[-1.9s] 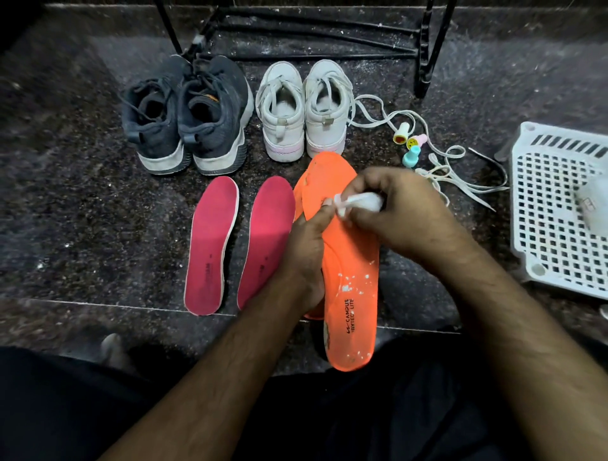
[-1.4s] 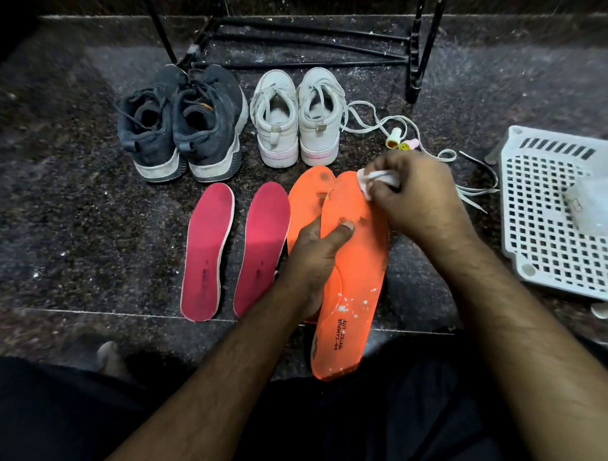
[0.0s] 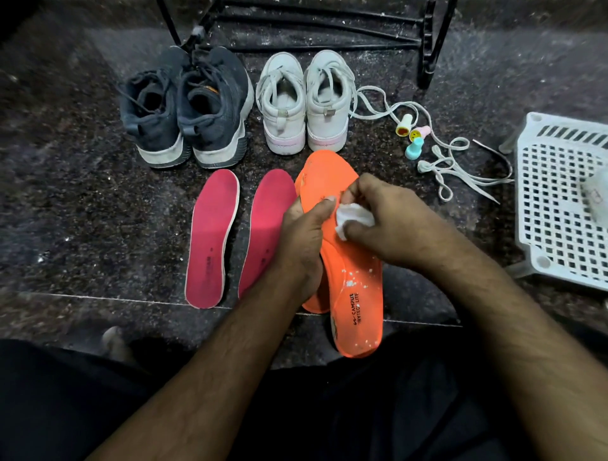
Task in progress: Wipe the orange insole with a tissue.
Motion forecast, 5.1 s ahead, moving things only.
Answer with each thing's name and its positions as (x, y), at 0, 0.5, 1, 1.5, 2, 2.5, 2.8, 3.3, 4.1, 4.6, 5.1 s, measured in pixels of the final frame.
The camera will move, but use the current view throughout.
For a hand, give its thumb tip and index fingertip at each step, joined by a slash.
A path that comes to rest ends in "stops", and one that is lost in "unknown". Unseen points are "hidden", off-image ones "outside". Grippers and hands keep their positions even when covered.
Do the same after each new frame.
orange insole: (348, 253) (353, 247) (352, 250) (344, 232) (346, 237) (342, 217) (342, 220) (335, 223) (337, 214) (326, 206) (329, 209)
white tissue: (351, 218) (356, 204) (361, 198) (336, 226) (365, 196) (352, 197) (368, 172) (340, 206) (342, 194) (325, 211) (334, 208)
left hand: (337, 205)/(340, 197) (331, 197)/(335, 198) (324, 198)/(330, 193) (321, 191)/(327, 187) (323, 191)/(322, 191) (329, 189)/(341, 192) (329, 188)/(338, 189) (320, 187)/(334, 193) (319, 179)/(343, 188) (302, 181)/(320, 184) (307, 184)/(325, 192)
right hand: (344, 226)/(345, 206) (348, 212)/(352, 200) (352, 205)/(352, 195) (330, 233)/(326, 228) (357, 203)/(357, 195) (345, 202)/(347, 196) (360, 176)/(363, 170) (329, 212)/(327, 193) (333, 197)/(330, 190) (326, 213)/(322, 209) (324, 211)/(330, 207)

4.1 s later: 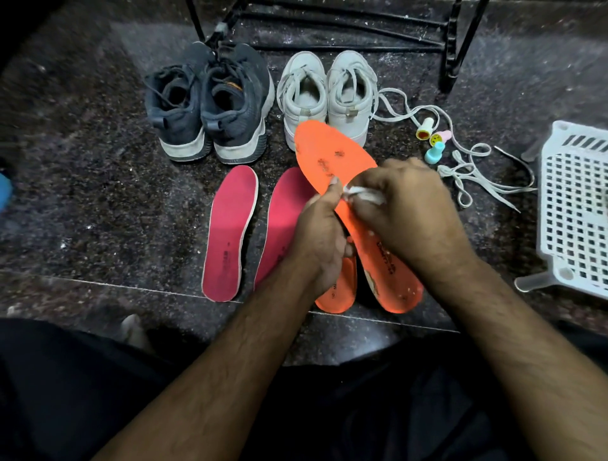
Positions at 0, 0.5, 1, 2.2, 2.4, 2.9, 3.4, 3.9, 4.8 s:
orange insole: (356, 215) (346, 206) (349, 210) (340, 191) (358, 195) (347, 188) (345, 198) (340, 190) (352, 175)
white tissue: (364, 195) (346, 211) (355, 209) (369, 202) (385, 179) (356, 186) (351, 195) (354, 212) (358, 184)
left hand: (341, 179)/(364, 189) (323, 180)/(340, 184) (329, 183)/(345, 192) (312, 168)/(333, 172) (346, 187)/(352, 177) (335, 179)/(356, 177) (330, 185)/(349, 183) (312, 182)/(331, 178) (333, 175)/(359, 176)
right hand: (356, 197)/(352, 190) (347, 213)/(342, 209) (345, 211)/(351, 207) (355, 206)/(365, 206) (375, 176)/(373, 169) (352, 195)/(342, 170) (348, 194)/(345, 192) (349, 211)/(351, 215) (351, 191)/(348, 174)

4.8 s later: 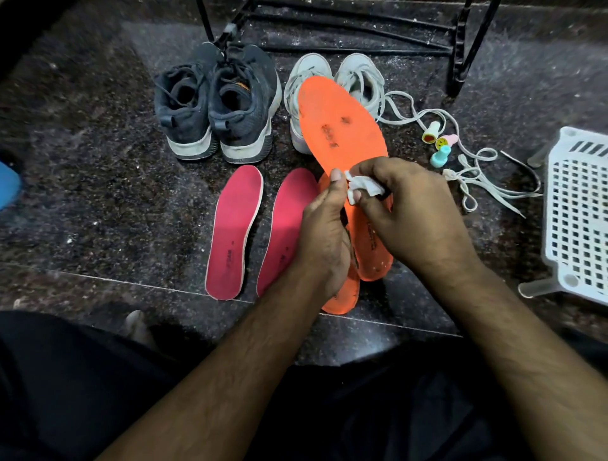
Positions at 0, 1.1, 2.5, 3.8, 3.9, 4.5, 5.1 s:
orange insole: (357, 177) (347, 188) (366, 196) (351, 211) (353, 213) (358, 216) (357, 214)
white tissue: (364, 186) (362, 204) (370, 184) (383, 185) (392, 175) (376, 187) (387, 191)
left hand: (339, 176)/(365, 178) (328, 183)/(342, 187) (351, 185)/(365, 202) (343, 181)/(340, 177) (344, 182)/(341, 179) (352, 190)/(347, 185) (356, 192)/(354, 182)
right hand: (356, 193)/(353, 176) (357, 208)/(352, 195) (366, 186)/(374, 185) (373, 188)/(382, 186) (382, 180)/(391, 177) (369, 189)/(371, 183) (381, 195)/(381, 189)

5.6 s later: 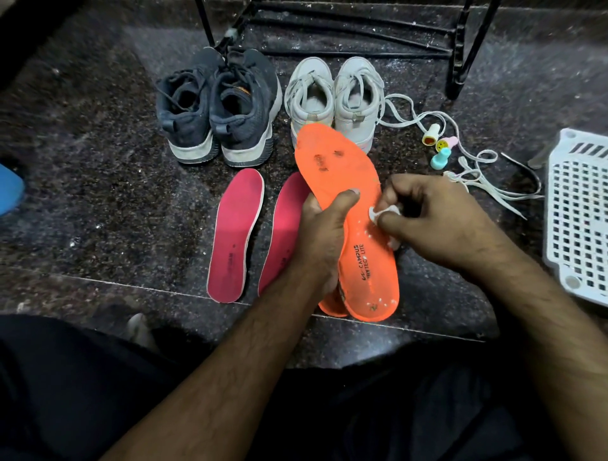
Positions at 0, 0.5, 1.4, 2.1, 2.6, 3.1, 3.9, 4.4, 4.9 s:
orange insole: (358, 222) (360, 220) (365, 196) (362, 195) (371, 197) (357, 198) (355, 186) (349, 192) (357, 183)
white tissue: (384, 215) (388, 209) (379, 217) (370, 209) (386, 193) (356, 226) (368, 216) (356, 217) (355, 225)
left hand: (358, 194)/(357, 184) (358, 195)/(358, 185) (356, 184)/(362, 173) (347, 183)/(356, 175) (359, 186)/(363, 177) (346, 184)/(349, 178) (339, 182)/(341, 176) (334, 177)/(336, 178) (344, 185)/(347, 178)
right hand: (381, 219)/(381, 215) (380, 205)/(383, 205) (372, 209)/(374, 209) (368, 211)/(363, 200) (383, 195)/(378, 182) (352, 231)/(345, 221) (367, 219)/(363, 206) (360, 220)/(350, 210) (356, 224)/(350, 221)

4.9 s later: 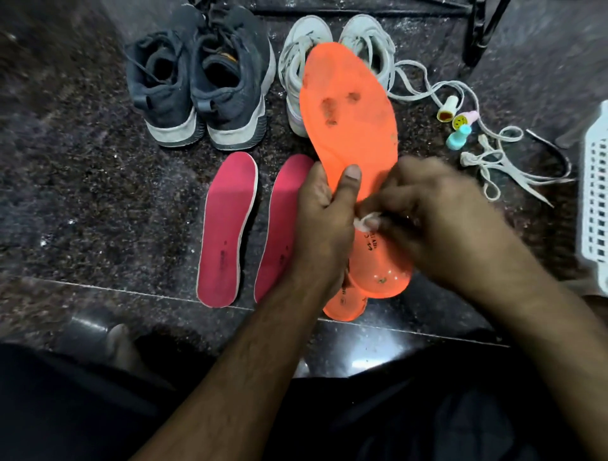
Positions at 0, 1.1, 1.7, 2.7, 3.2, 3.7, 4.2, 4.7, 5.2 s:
orange insole: (367, 171) (374, 172) (367, 178) (353, 164) (353, 163) (353, 161) (350, 159) (349, 162) (356, 167)
white tissue: (366, 222) (398, 199) (397, 217) (353, 240) (362, 241) (376, 242) (414, 235) (397, 245) (385, 248)
left hand: (351, 173)/(355, 165) (357, 169)/(359, 166) (351, 168)/(353, 164) (333, 155)/(414, 181) (330, 148)/(413, 176) (332, 142)/(413, 175) (325, 141)/(400, 160) (326, 146)/(403, 177) (334, 146)/(424, 179)
right hand: (367, 222)/(360, 217) (395, 205)/(386, 194) (394, 224)/(384, 211) (357, 244)/(354, 227) (360, 248)/(362, 241) (376, 237)/(366, 226) (413, 238)/(419, 231) (396, 247)/(397, 240) (393, 246)/(371, 232)

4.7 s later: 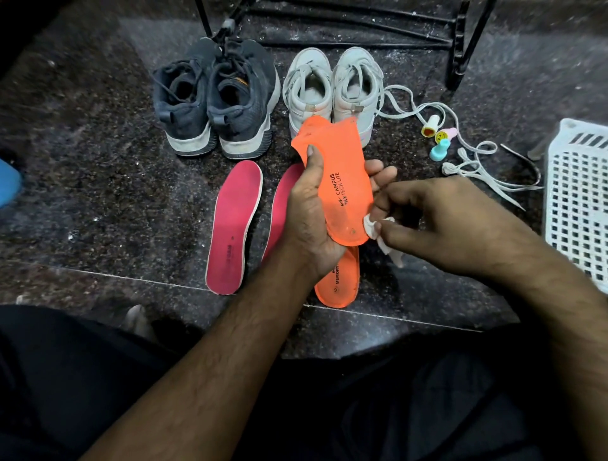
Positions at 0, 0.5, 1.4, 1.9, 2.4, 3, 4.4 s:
orange insole: (339, 163) (344, 167) (340, 165) (338, 167) (336, 168) (361, 173) (379, 224)
white tissue: (377, 230) (367, 230) (358, 244) (366, 219) (381, 207) (378, 205) (393, 188)
left hand: (320, 151)/(383, 176) (326, 151)/(398, 175) (324, 151)/(389, 176) unknown
right hand: (376, 231)/(378, 226) (372, 227)/(356, 219) (366, 238)/(347, 229) (379, 215)/(369, 211) (390, 201)/(379, 193) (381, 196)/(379, 192) (393, 191)/(390, 180)

